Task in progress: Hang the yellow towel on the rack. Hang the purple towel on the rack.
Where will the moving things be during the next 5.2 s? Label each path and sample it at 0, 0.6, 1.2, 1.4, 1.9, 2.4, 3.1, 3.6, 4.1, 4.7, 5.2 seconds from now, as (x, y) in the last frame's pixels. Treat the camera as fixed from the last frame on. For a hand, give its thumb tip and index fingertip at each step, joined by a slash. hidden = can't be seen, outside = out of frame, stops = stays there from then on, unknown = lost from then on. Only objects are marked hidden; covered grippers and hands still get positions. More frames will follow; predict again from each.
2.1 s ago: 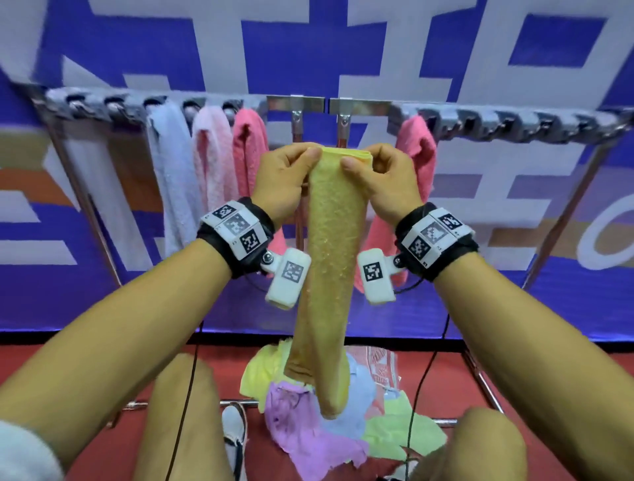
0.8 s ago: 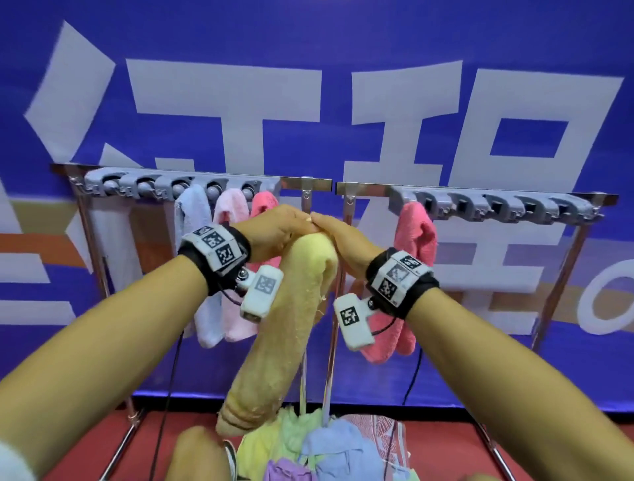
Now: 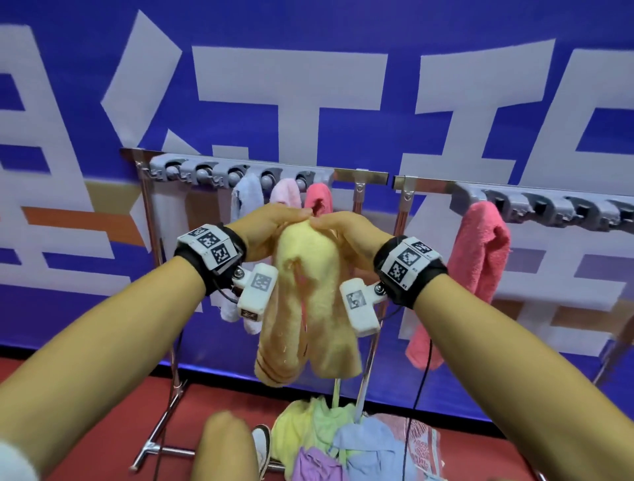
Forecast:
yellow towel with striped end: (309, 278) (222, 246) (176, 218) (184, 211) (203, 217) (204, 228) (210, 229) (214, 225) (258, 328) stops
left hand: (316, 218)/(323, 225) (224, 185)/(223, 192) (158, 171)/(164, 167) (176, 199)/(179, 169) (194, 188)/(207, 169) (210, 195)/(218, 175) (197, 237)/(193, 227) (220, 212)/(201, 188) (306, 245)/(298, 198) (388, 349)/(381, 305) (376, 388)/(366, 352)
right hand: (307, 223)/(299, 231) (223, 200)/(224, 192) (182, 162)/(187, 152) (195, 158)/(196, 146) (228, 167)/(225, 161) (220, 187)/(215, 179) (239, 217)/(241, 213) (242, 211)/(239, 198) (304, 231)/(305, 188) (390, 351)/(395, 306) (388, 400)/(390, 363)

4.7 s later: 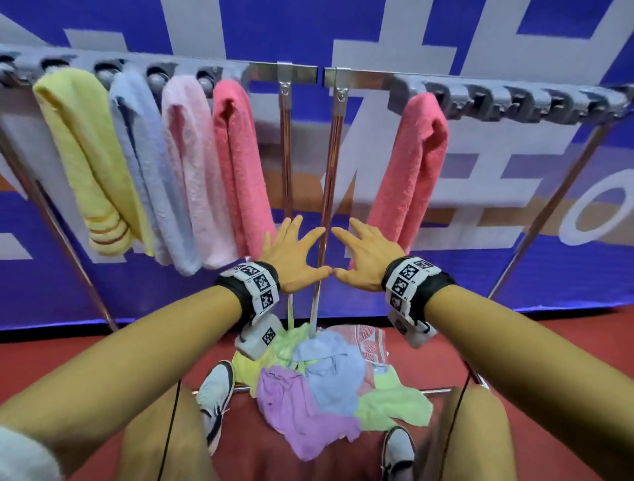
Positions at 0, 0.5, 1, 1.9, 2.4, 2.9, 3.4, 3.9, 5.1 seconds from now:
purple towel: (297, 415) (297, 415) (297, 415) (300, 415) (316, 379) (315, 378) (329, 393) (337, 398) (326, 416)
left hand: (331, 269)/(321, 226) (324, 308)/(312, 276) (292, 317)/(274, 304) (280, 326)/(275, 312) (312, 330)/(306, 330) (307, 351)/(300, 350) (284, 383)/(285, 389) (332, 364)/(327, 362) (334, 374)/(338, 370)
right hand: (333, 271)/(336, 225) (336, 316)/(337, 282) (315, 359)/(316, 337) (295, 369)/(292, 371) (320, 334)/(320, 321) (359, 338)/(353, 346) (400, 349)/(396, 362) (356, 362)/(364, 370) (337, 376)/(338, 385)

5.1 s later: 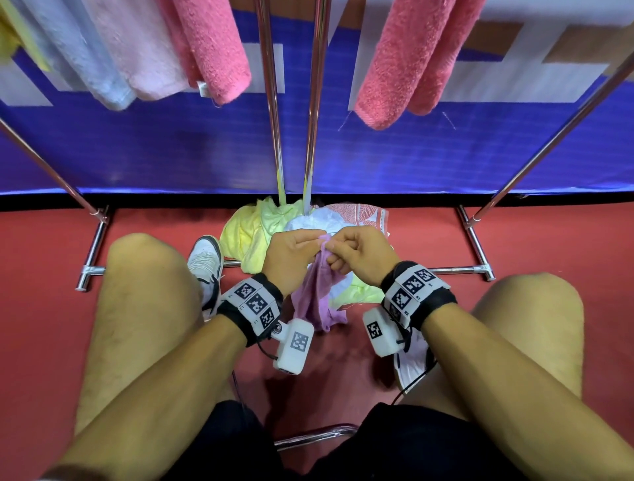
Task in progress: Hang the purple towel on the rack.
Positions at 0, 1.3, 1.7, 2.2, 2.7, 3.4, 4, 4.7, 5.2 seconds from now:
purple towel: (317, 288) (310, 254) (316, 253) (322, 260) (319, 280) (319, 282) (317, 265) (321, 180) (322, 57)
left hand: (325, 243)/(330, 237) (276, 204)/(285, 199) (272, 207)/(281, 203) (305, 221)/(304, 222) (320, 231)/(323, 227) (335, 244)/(328, 229) (309, 219)/(313, 204) (307, 30)/outside outside
right hand: (328, 244)/(329, 254) (352, 224)/(353, 231) (357, 216)/(366, 205) (350, 223)/(355, 219) (338, 247)/(328, 236) (329, 236)/(334, 240) (335, 228)/(344, 227) (352, 33)/(381, 35) outside

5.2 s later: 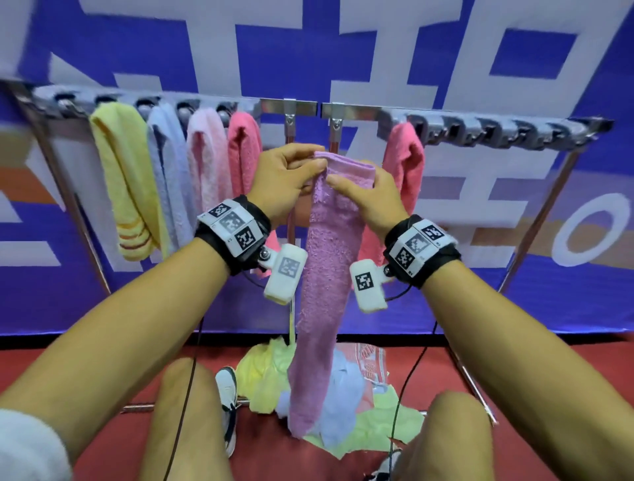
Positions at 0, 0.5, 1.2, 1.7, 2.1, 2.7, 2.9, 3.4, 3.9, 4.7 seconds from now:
purple towel: (324, 283) (320, 245) (295, 235) (318, 194) (352, 223) (435, 201) (455, 201) (466, 164) (458, 158) (439, 198)
left hand: (321, 165)/(322, 154) (341, 231)/(341, 216) (331, 161)/(339, 171) (323, 168)/(330, 182) (378, 154)/(385, 167) (436, 151)/(445, 155) (451, 146)/(452, 147) (455, 140)/(448, 115) (427, 135)/(434, 129) (443, 142)/(442, 124)
right hand: (331, 180)/(333, 167) (333, 109)/(329, 98) (309, 140)/(300, 161) (354, 128)/(355, 154) (381, 159)/(360, 161) (451, 144)/(436, 148) (467, 131)/(461, 136) (451, 114)/(449, 120) (444, 111)/(443, 113) (446, 156)/(440, 135)

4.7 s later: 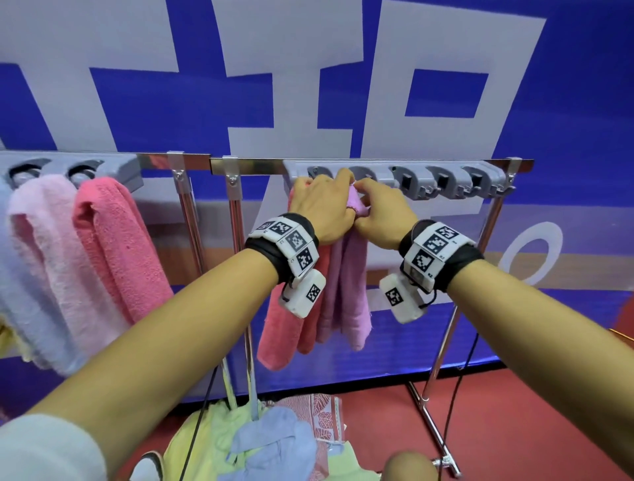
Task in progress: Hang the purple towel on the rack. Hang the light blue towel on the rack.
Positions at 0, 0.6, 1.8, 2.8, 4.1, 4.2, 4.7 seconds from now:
purple towel: (348, 273) (345, 274) (325, 349) stops
light blue towel: (268, 460) (268, 460) (268, 460) (268, 460) (245, 476) (247, 472) (230, 469)
left hand: (348, 205)/(348, 182) (356, 215)/(357, 191) (219, 369)/(216, 314) (217, 403)/(209, 378) (235, 438)/(245, 402) (229, 428)/(241, 418) (165, 431)/(175, 422)
right hand: (354, 219)/(348, 193) (355, 228)/(348, 199) (194, 362)/(205, 320) (247, 439)/(250, 420) (238, 431)/(239, 421) (242, 435)/(241, 425) (267, 465)/(262, 457)

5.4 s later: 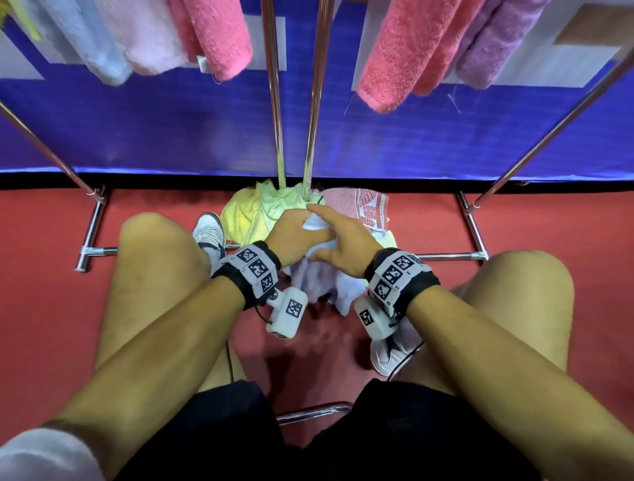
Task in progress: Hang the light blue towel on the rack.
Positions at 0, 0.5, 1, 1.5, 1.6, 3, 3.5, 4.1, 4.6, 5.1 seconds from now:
light blue towel: (322, 273) (333, 260) (337, 253) (330, 256) (333, 260) (336, 265) (334, 256) (318, 234) (319, 233) (323, 236)
left hand: (331, 233)/(327, 235) (327, 259)/(309, 255) (274, 232)/(273, 238) (299, 211)/(293, 225) (320, 217)/(317, 228) (330, 215)/(336, 218) (322, 202)/(329, 203) (272, 181)/(281, 188) (270, 181)/(278, 185) (281, 180)/(284, 194)
right hand: (311, 256)/(310, 207) (354, 204)/(359, 208) (404, 195)/(404, 200) (365, 216)/(359, 211) (353, 223)/(344, 220) (332, 211)/(338, 222) (335, 220)/(348, 226) (353, 201)/(355, 207) (355, 196)/(360, 194) (359, 195)/(369, 196)

